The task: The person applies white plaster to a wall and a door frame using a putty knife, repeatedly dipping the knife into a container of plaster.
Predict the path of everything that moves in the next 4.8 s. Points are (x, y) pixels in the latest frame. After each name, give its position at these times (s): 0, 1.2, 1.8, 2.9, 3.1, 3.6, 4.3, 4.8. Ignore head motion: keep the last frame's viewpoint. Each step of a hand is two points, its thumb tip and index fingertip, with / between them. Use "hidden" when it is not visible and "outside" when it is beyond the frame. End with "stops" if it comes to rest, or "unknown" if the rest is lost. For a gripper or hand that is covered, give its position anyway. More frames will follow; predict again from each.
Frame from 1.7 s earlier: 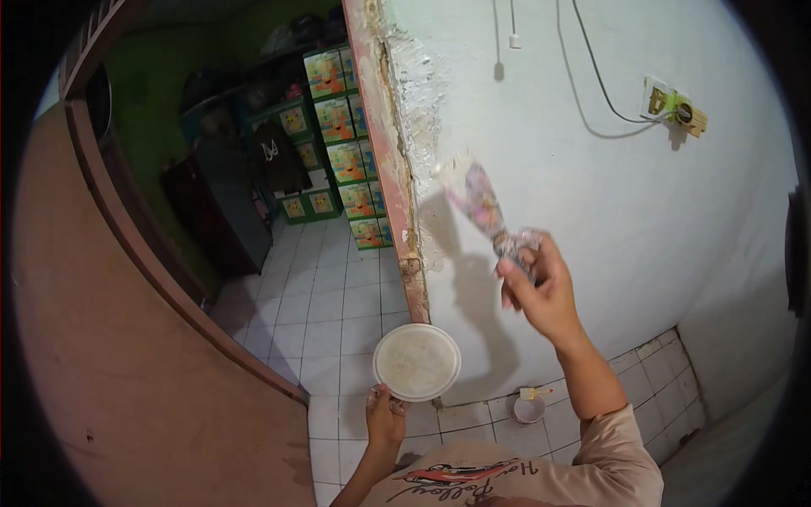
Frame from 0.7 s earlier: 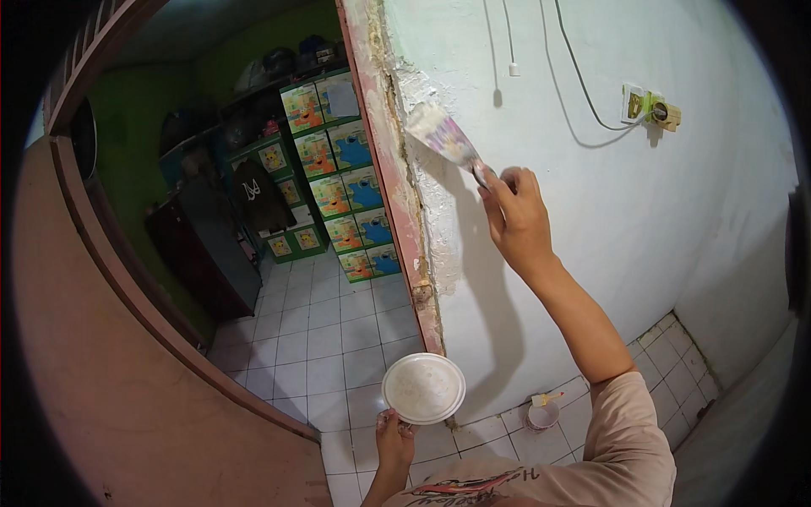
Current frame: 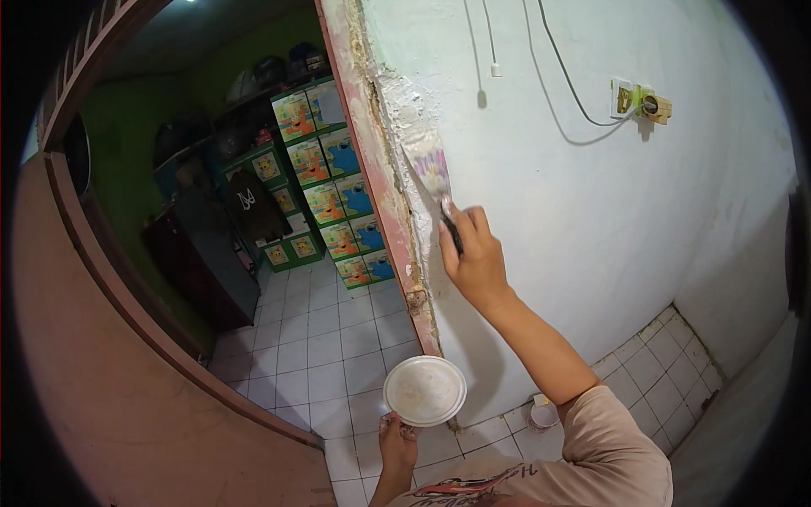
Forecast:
plaster-stained putty knife: (438, 188) (455, 261) (492, 387) (499, 371) (492, 371) (486, 370) (493, 370) (492, 277)
round white plaster container lid: (424, 390) (429, 390) (432, 390) (451, 405) (459, 414) (461, 420) (456, 415) (455, 413)
left hand: (394, 414)/(392, 413) (396, 412)/(396, 413) (396, 413)/(398, 412) (405, 414)/(412, 412) (410, 414)/(419, 414) (413, 413)/(421, 415) (409, 409)/(415, 413) (407, 414)/(411, 415)
right hand: (444, 225)/(448, 200) (462, 298)/(467, 279) (521, 395)/(518, 382) (524, 373)/(518, 360) (520, 368)/(511, 360) (511, 359)/(499, 354) (515, 370)/(505, 361) (520, 288)/(513, 288)

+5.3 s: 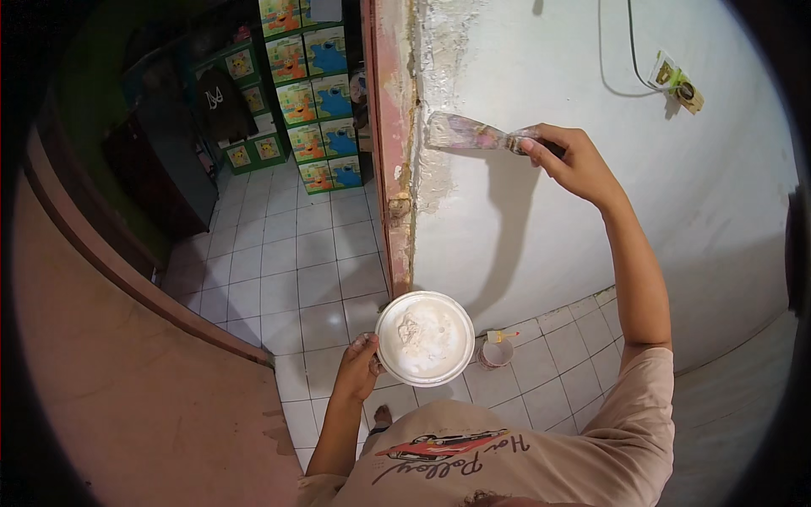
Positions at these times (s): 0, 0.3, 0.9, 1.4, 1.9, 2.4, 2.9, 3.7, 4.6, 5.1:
plaster-stained putty knife: (492, 138) (507, 127) (493, 132) (477, 135) (486, 107) (508, 140) (470, 193) (454, 205) (455, 228) (460, 235)
round white plaster container lid: (424, 338) (422, 339) (421, 341) (421, 340) (421, 341) (418, 341) (418, 341) (410, 342) stops
right hand: (523, 143)/(522, 147) (536, 133)/(535, 138) (528, 137)/(525, 135) (512, 138)/(515, 133) (519, 123)/(522, 116) (534, 158)/(532, 154) (483, 220)/(482, 217) (465, 230)/(462, 229) (467, 247)/(463, 252) (471, 257)/(470, 258)

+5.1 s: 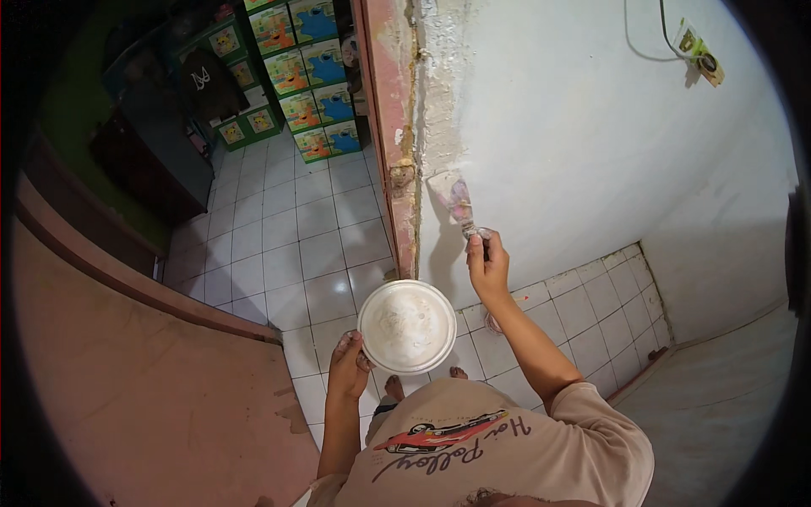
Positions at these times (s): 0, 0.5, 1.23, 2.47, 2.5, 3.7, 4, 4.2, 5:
plaster-stained putty knife: (460, 210) (460, 208) (485, 196) (456, 220) (457, 215) (455, 211) (449, 201) (449, 203) (461, 215)
right hand: (472, 235)/(472, 235) (472, 241)/(479, 232) (490, 230)/(495, 225) (464, 237)/(469, 225) (464, 235)/(469, 224) (463, 231)/(458, 229) (459, 217)/(455, 223) (459, 218)/(455, 228) (474, 234)/(471, 244)

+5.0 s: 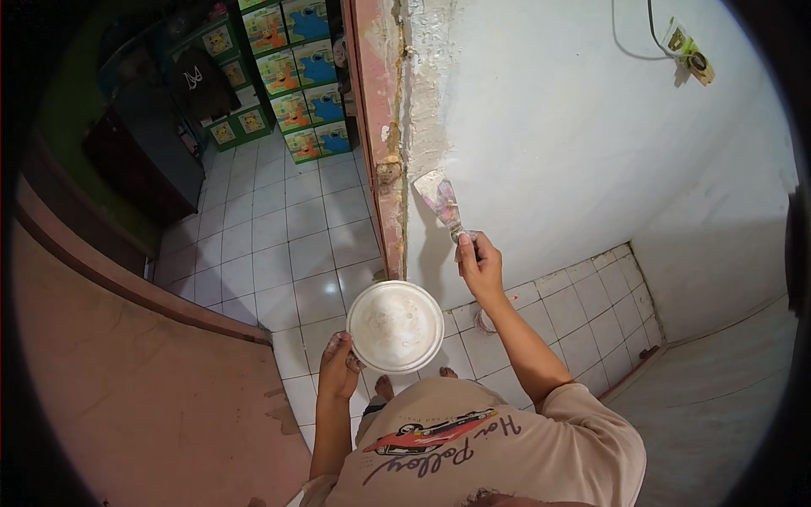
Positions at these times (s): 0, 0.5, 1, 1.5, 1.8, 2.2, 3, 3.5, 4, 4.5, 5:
plaster-stained putty knife: (449, 214) (451, 196) (439, 204) (443, 196) (446, 219) (441, 224) (455, 316) (439, 328) (431, 331) (449, 309) (450, 317)
round white plaster container lid: (395, 327) (396, 326) (394, 326) (397, 325) (390, 327) (390, 325) (386, 311) (396, 306) (397, 297) (406, 299) (404, 299)
left hand: (348, 334)/(349, 334) (348, 331)/(350, 330) (346, 332)/(348, 332) (347, 333)/(350, 332) (343, 334)/(346, 334) (342, 334)/(344, 334) (340, 324)/(348, 320) (352, 322)/(358, 318) (363, 322)/(365, 316) stops
right hand: (462, 234)/(459, 243) (461, 220)/(453, 231) (448, 228)/(443, 244) (450, 219)/(444, 235) (453, 240)/(446, 254) (450, 244)/(443, 258) (487, 334)/(494, 320) (466, 345)/(474, 332) (456, 350)/(466, 340) (476, 329)/(487, 323) (478, 336)/(485, 324)

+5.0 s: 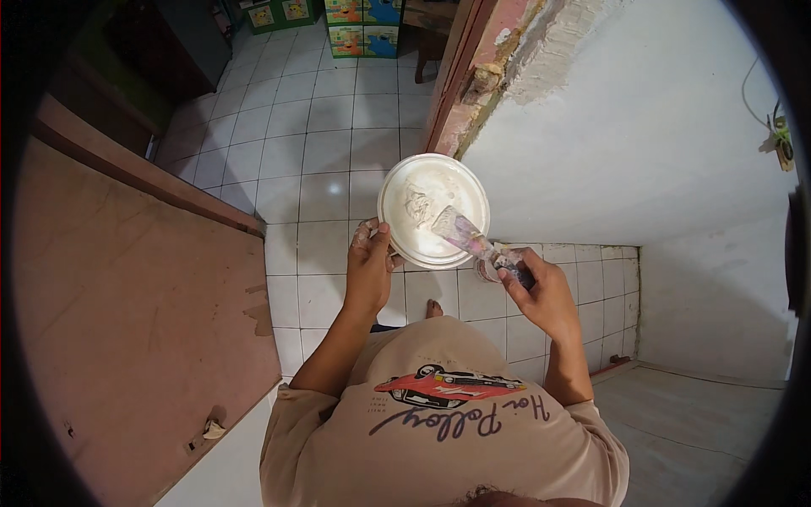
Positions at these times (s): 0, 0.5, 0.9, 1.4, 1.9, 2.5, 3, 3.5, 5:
plaster-stained putty knife: (479, 246) (464, 259) (459, 255) (522, 215) (643, 76) (671, 59) (661, 43) (650, 62) (612, 103)
left hand: (385, 223)/(389, 221) (392, 228)/(392, 223) (396, 231)/(396, 224) (390, 227)/(391, 221) (384, 228)/(385, 223) (382, 229)/(381, 229) (379, 232)/(378, 234) (382, 225)/(379, 229) (384, 221)/(386, 217)
right hand: (503, 276)/(513, 266) (485, 292)/(499, 288) (477, 292)/(490, 291) (529, 262)/(536, 252) (664, 119)/(644, 114) (697, 94)/(681, 92) (691, 83)/(677, 79) (670, 100)/(652, 102) (636, 146)/(626, 157)

